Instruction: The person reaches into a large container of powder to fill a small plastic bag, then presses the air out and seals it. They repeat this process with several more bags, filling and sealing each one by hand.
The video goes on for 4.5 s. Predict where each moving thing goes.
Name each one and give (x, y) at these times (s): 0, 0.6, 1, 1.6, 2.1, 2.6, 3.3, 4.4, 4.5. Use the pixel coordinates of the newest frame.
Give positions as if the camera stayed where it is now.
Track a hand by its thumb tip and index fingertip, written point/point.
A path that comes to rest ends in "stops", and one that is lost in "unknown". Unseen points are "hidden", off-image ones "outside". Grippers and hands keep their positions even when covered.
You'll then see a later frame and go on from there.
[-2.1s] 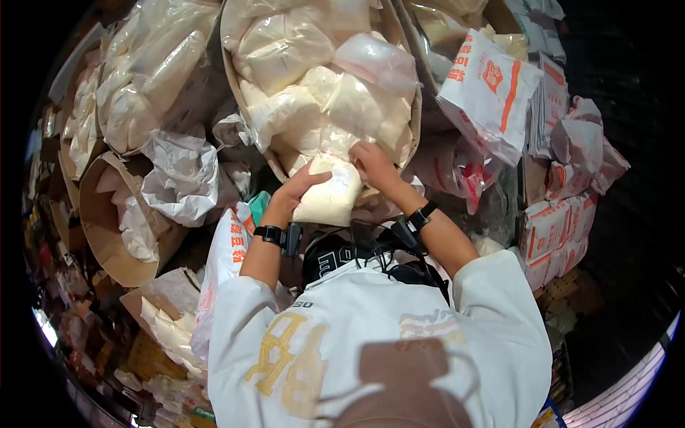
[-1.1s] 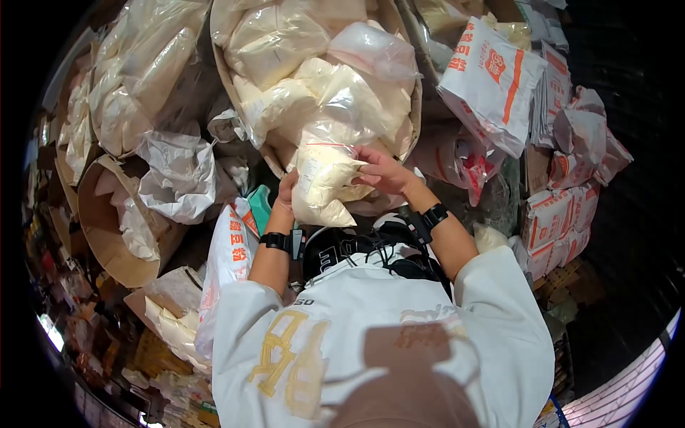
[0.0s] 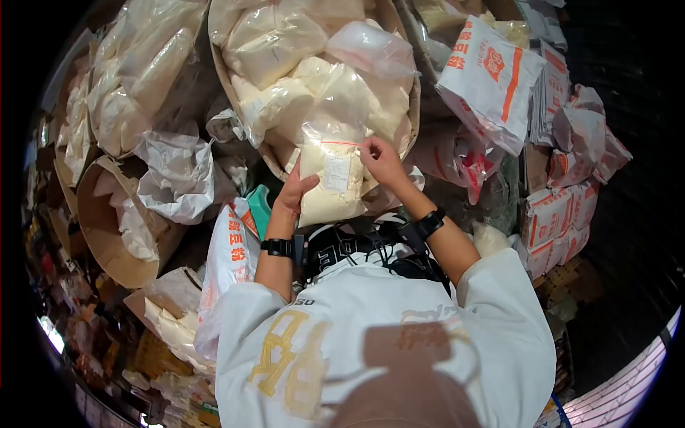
small clear plastic bag of cream powder with white label: (332, 180) (343, 186) (348, 207) (339, 177) (352, 167) (331, 169) (304, 156) (291, 158) (293, 159)
left hand: (319, 179)/(322, 148) (339, 176)/(330, 150) (342, 178)/(343, 167) (325, 165)/(327, 152) (351, 169)/(329, 149) (304, 161)/(320, 154) (306, 180)/(313, 155) (292, 151)/(302, 138) (292, 150)/(302, 138)
right hand: (360, 152)/(365, 152) (361, 151)/(365, 151) (333, 162)/(338, 155) (356, 150)/(356, 151) (378, 143)/(377, 143) (377, 142)/(382, 138) (342, 136)/(335, 140) (336, 158)/(332, 162) (334, 160)/(331, 165)

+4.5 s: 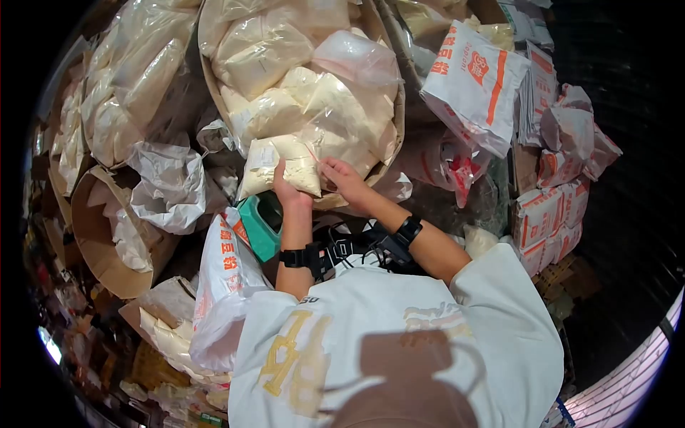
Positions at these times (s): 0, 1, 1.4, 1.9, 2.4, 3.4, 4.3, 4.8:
small clear plastic bag of cream powder with white label: (280, 168) (269, 164) (279, 163) (311, 175) (317, 176) (318, 177) (326, 196) (329, 188)
left hand: (280, 160)/(289, 147) (289, 162)/(272, 158) (301, 216)/(287, 187) (270, 182)/(295, 162) (295, 200)/(308, 166) (320, 194)/(305, 165) (322, 188)/(310, 177) (329, 186)/(318, 178)
right hand: (320, 168)/(317, 173) (313, 178)/(309, 163) (327, 147)/(321, 120) (354, 153)/(355, 148) (348, 150)/(357, 147) (344, 164)/(347, 165) (339, 181)/(343, 186) (334, 170)/(337, 169)

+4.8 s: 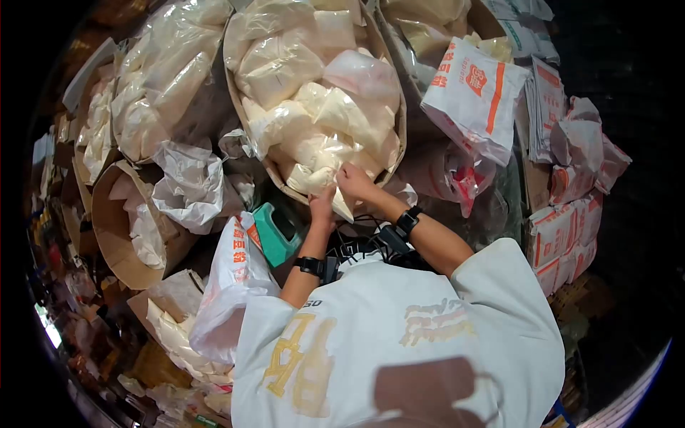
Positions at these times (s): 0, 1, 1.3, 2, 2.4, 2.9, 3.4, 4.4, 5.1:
small clear plastic bag of cream powder with white label: (334, 188) (356, 170) (366, 170) (360, 176) (364, 175) (345, 180) (351, 181) (343, 192) (340, 187)
left hand: (333, 186)/(324, 180) (347, 166)/(356, 166) (355, 168)/(353, 162) (357, 170)/(351, 162) (360, 174)/(358, 169) (346, 167)/(353, 166) (350, 168)/(355, 165) (341, 199)/(340, 196) (326, 201)/(322, 198)
right hand: (338, 172)/(341, 171) (369, 161)/(380, 158) (383, 153)/(386, 157) (378, 156)/(381, 156) (375, 159)/(378, 155) (354, 172)/(351, 164) (350, 174)/(352, 170) (351, 174)/(351, 175) (356, 177)/(358, 171)

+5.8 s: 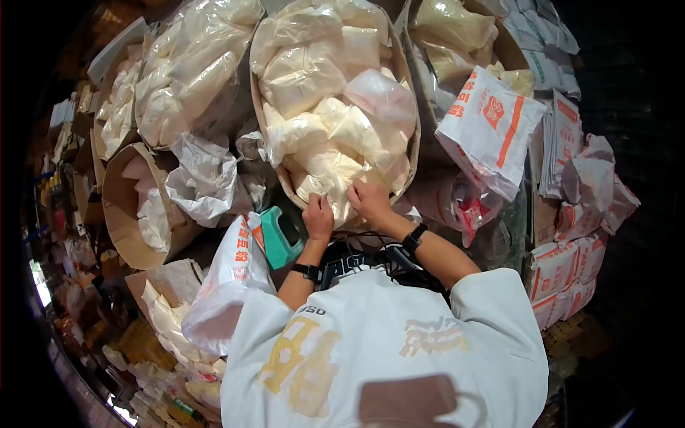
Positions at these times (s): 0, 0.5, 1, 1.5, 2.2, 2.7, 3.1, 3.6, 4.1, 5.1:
small clear plastic bag of cream powder with white label: (337, 200) (336, 197) (349, 199) (356, 208) (346, 198) (337, 202) (351, 191) (347, 180) (343, 183) (348, 175)
left hand: (325, 196)/(321, 202) (325, 193)/(321, 192) (338, 196)/(334, 202) (355, 227)/(363, 225) (333, 208)/(317, 197) (327, 204)/(325, 197) (326, 199)/(327, 189) (329, 188)/(324, 181) (336, 201)/(333, 191) (328, 158)/(327, 157)
right hand: (351, 189)/(355, 191) (352, 194)/(361, 192) (362, 209)/(365, 207) (362, 199)/(369, 200) (371, 210)/(374, 206) (352, 215)/(354, 214) (371, 167)/(372, 166) (357, 178)/(363, 177) (360, 184)/(363, 182) (366, 151)/(370, 152)

